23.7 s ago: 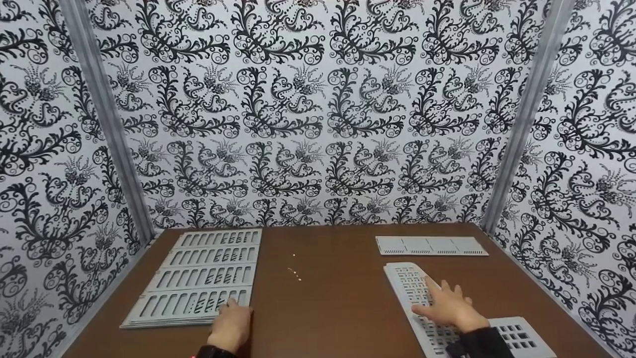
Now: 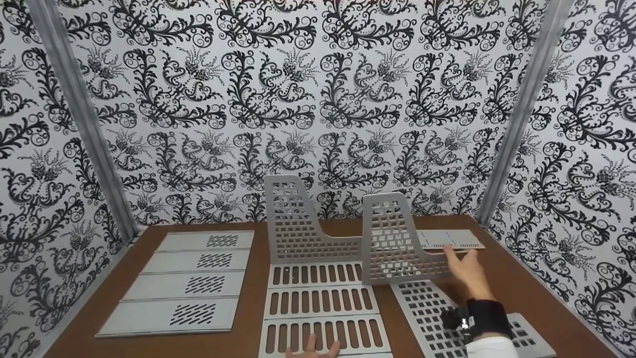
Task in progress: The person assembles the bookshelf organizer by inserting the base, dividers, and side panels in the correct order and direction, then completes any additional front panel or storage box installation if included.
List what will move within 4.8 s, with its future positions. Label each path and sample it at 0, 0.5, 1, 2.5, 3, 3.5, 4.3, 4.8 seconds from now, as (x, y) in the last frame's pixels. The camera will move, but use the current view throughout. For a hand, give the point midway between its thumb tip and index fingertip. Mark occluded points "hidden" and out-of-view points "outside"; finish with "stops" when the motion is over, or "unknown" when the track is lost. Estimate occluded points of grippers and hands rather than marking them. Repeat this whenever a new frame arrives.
gray slotted base panel: hidden hidden (321, 314) (321, 315) (337, 315) stops
gray L-shaped lattice divider: (396, 251) (394, 252) (399, 252) hidden (342, 249) (321, 253) (318, 255) (314, 247)

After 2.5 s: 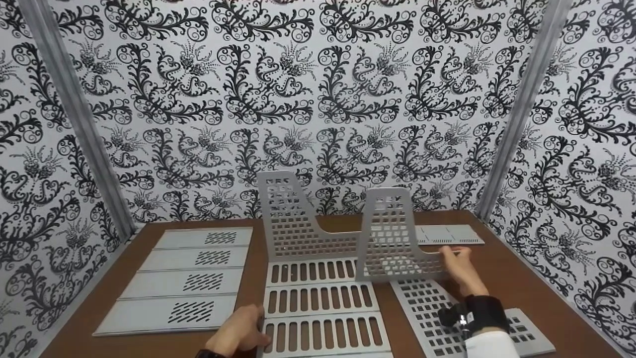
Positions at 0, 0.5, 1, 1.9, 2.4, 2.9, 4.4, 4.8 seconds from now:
gray slotted base panel: (320, 311) (336, 311) (338, 313) (338, 314) (338, 314) (340, 313) (333, 322) (333, 321)
gray L-shaped lattice divider: hidden (340, 247) (319, 252) (316, 254) (312, 246) stops
gray L-shaped lattice divider: (435, 317) (435, 317) (435, 317) (435, 317) (435, 317) (435, 317) (419, 258) (414, 258)
left hand: (270, 336) (284, 338) (287, 328) (287, 335) (289, 332) (311, 348) (302, 348) (302, 348)

